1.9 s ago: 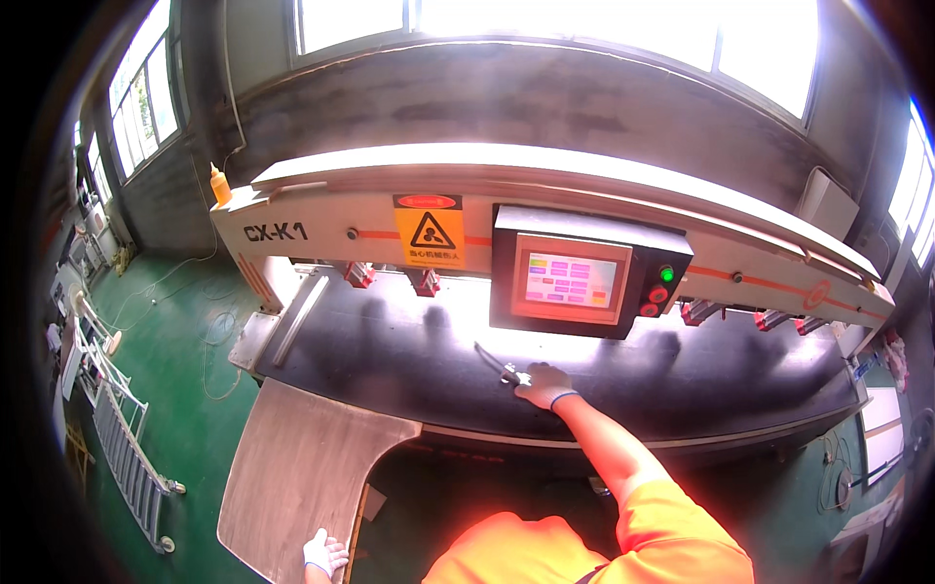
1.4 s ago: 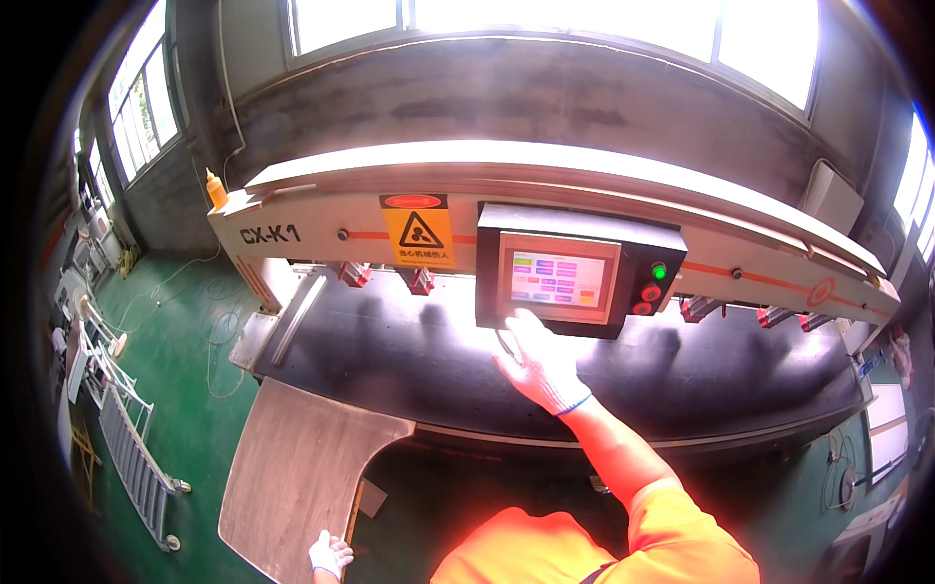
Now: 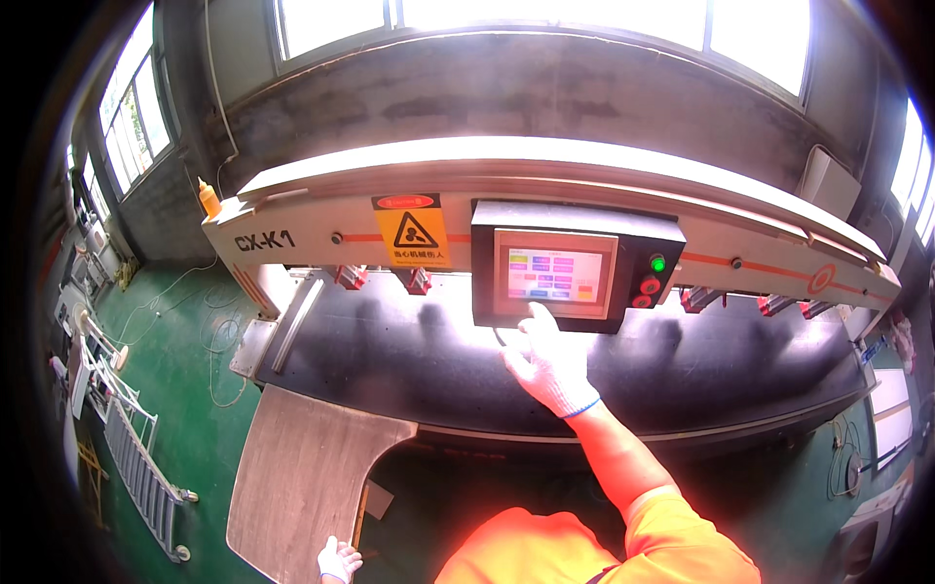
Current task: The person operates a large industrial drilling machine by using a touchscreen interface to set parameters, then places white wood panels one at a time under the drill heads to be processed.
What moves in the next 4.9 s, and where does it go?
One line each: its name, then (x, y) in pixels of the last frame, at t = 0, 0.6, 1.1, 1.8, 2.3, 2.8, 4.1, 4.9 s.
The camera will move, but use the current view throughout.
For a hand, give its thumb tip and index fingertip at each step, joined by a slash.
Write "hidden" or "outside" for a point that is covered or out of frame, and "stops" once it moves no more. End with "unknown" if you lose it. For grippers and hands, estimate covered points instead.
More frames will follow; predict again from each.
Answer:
left hand: (328, 535)/(341, 545) (329, 536)/(342, 547) (336, 537)/(353, 543) (342, 531)/(358, 538) (342, 530)/(356, 535) (442, 562)/(452, 572) unknown
right hand: (506, 351)/(522, 329) (513, 349)/(533, 324) (507, 344)/(518, 330) (523, 364)/(533, 342) (513, 385)/(527, 370) (522, 420)/(523, 401) (443, 545)/(448, 531) outside

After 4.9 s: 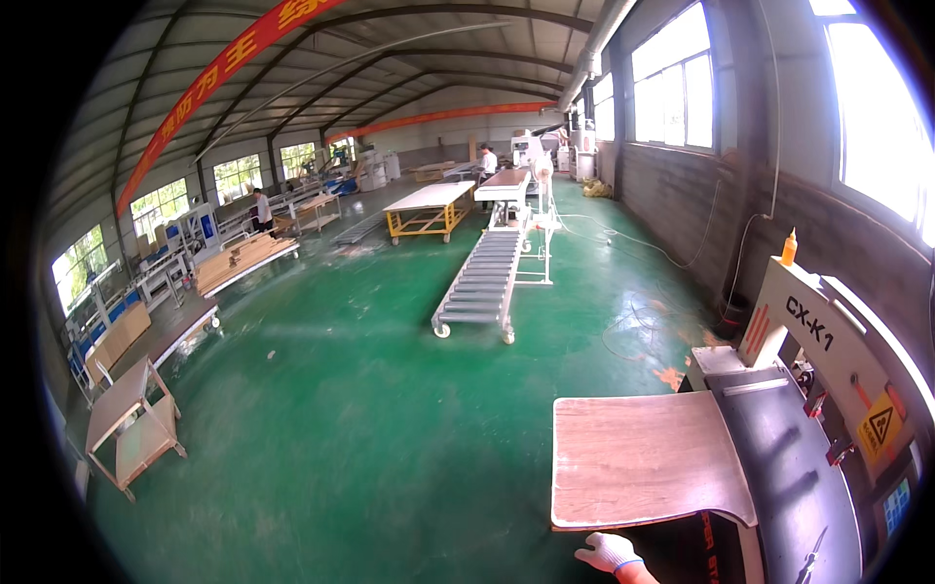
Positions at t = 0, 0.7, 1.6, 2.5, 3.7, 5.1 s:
right hand: (576, 554)/(590, 542) (698, 555)/(706, 556) outside/(769, 579) outside outside (368, 406)/(375, 412)

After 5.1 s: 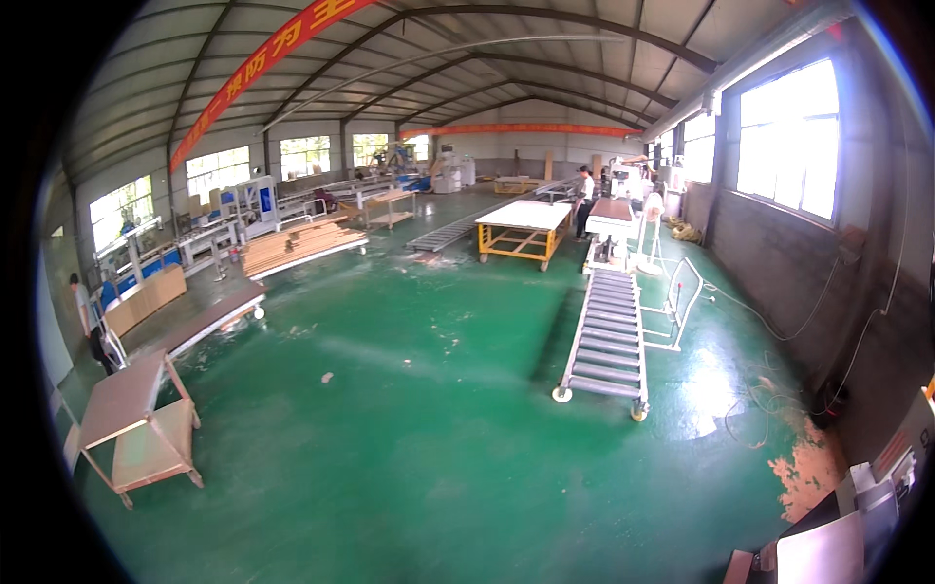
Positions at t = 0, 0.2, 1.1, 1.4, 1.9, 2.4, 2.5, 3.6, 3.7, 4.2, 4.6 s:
left hand: outside (403, 580)/outside (418, 418)/(414, 426) (421, 404)/(419, 414) (426, 336)/(422, 344) (459, 305)/(457, 309) (461, 305)/(459, 308) (492, 255)/(491, 258) (495, 259)/(493, 262) (493, 255)/(492, 257) (517, 226)/(517, 228)
right hand: (545, 564)/(549, 566) (519, 494)/(522, 497) (521, 427)/(525, 436) (507, 334)/(511, 341) (517, 351)/(522, 359) (520, 317)/(523, 324) (526, 304)/(530, 309) (538, 273)/(540, 279) (544, 268)/(547, 272) (542, 242)/(544, 245) (549, 235)/(548, 237)

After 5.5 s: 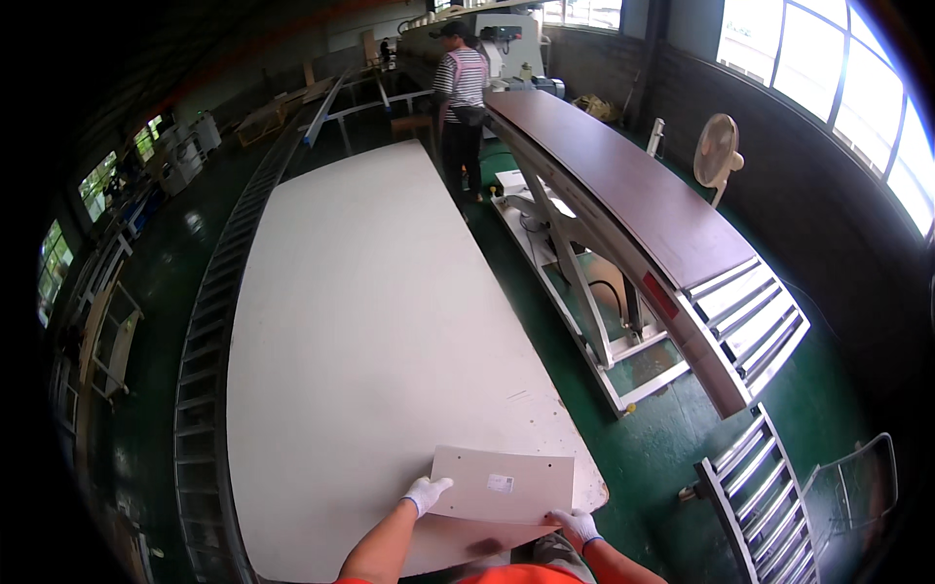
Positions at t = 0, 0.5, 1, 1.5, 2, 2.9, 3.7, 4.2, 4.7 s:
stack of white wood panels: (501, 486) (556, 549) hidden hidden hidden hidden hidden hidden hidden
left hand: (450, 482)/(438, 485) (472, 507)/(468, 497) outside outside unknown
right hand: (553, 512)/(550, 516) (560, 562)/(554, 554) outside unknown

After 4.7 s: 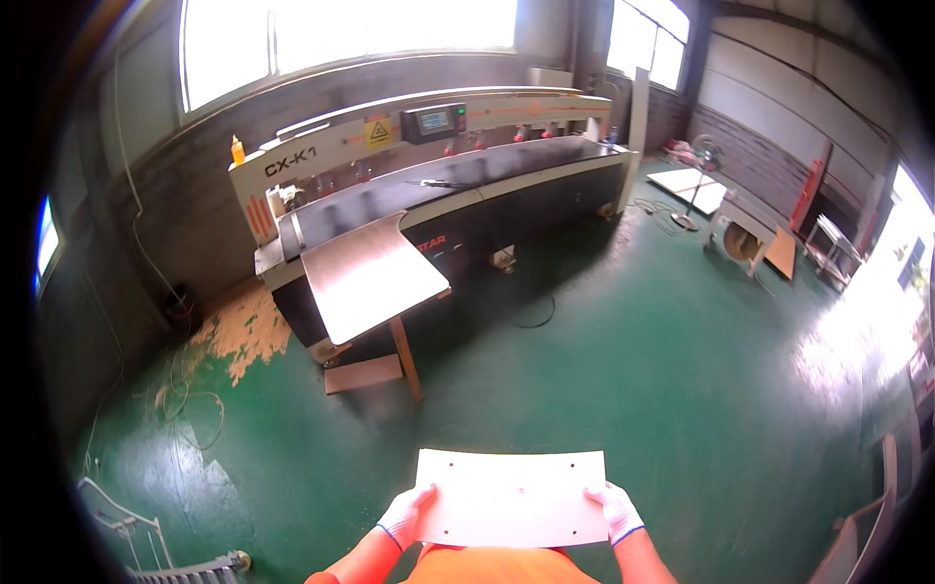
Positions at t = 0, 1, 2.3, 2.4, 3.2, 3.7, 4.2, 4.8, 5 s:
air blow gun: (435, 184) (435, 184) (435, 184) (435, 184) (430, 193) (430, 195) (449, 166) (452, 151) (453, 150)
stack of white wood panels: (511, 496) (444, 234) (378, 214) stops
white wood panel: hidden hidden (368, 225) (365, 225) (345, 216) (352, 180) stops
left hand: (431, 485)/(440, 490) (404, 251)/(410, 259) (379, 211)/(368, 208) (376, 215)/(366, 211) (349, 204)/(345, 204) (343, 168)/(339, 168) (343, 160)/(335, 162) (355, 180)/(345, 185) (354, 178)/(346, 183)
right hand: (587, 487)/(581, 481) (471, 217)/(470, 222) (395, 202)/(393, 207) (393, 202)/(391, 205) (440, 192)/(438, 188) (433, 196)/(435, 195) (449, 168)/(451, 167) (453, 153)/(455, 152) (453, 153)/(456, 151)

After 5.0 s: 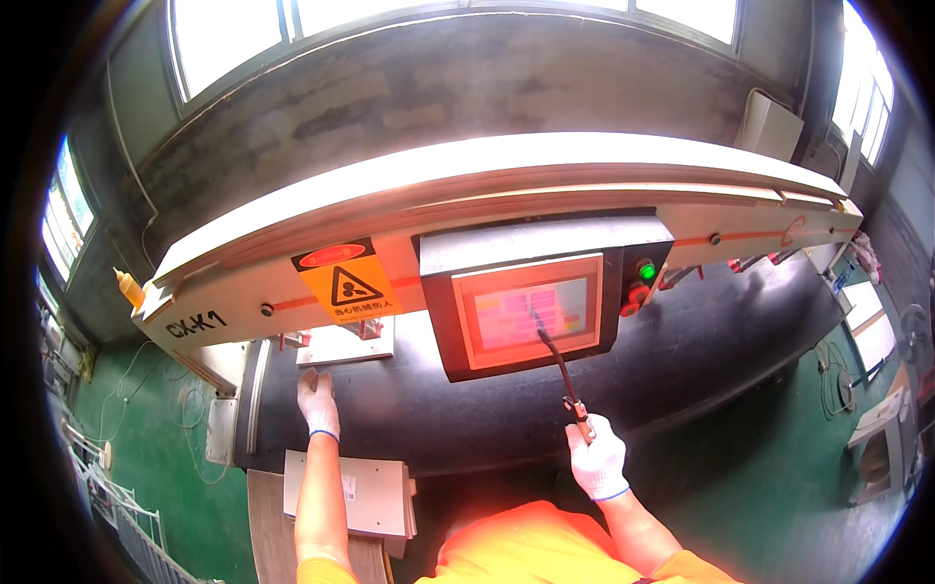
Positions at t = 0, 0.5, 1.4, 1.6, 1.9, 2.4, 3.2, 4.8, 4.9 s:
air blow gun: (576, 410) (536, 470) (532, 487) (534, 488) (535, 489) (551, 494) (564, 525) (660, 419) (662, 391)
white wood panel: hidden hidden hidden hidden hidden (346, 489) (351, 507) (680, 302) (680, 302)
left hand: (324, 373)/(314, 368) (311, 357)/(310, 350) (262, 309)/(266, 309) (262, 309)/(265, 308) (268, 310)/(269, 308) (384, 444)/(372, 436) (396, 463)/(381, 455) (576, 410)/(577, 412) (559, 428)/(558, 429)
right hand: (569, 427)/(581, 420) (532, 483)/(537, 474) (532, 499)/(547, 497) (534, 500)/(549, 498) (536, 502)/(551, 499) (549, 506)/(561, 498) (563, 543)/(569, 552) (661, 429)/(665, 438) (665, 403)/(669, 411)

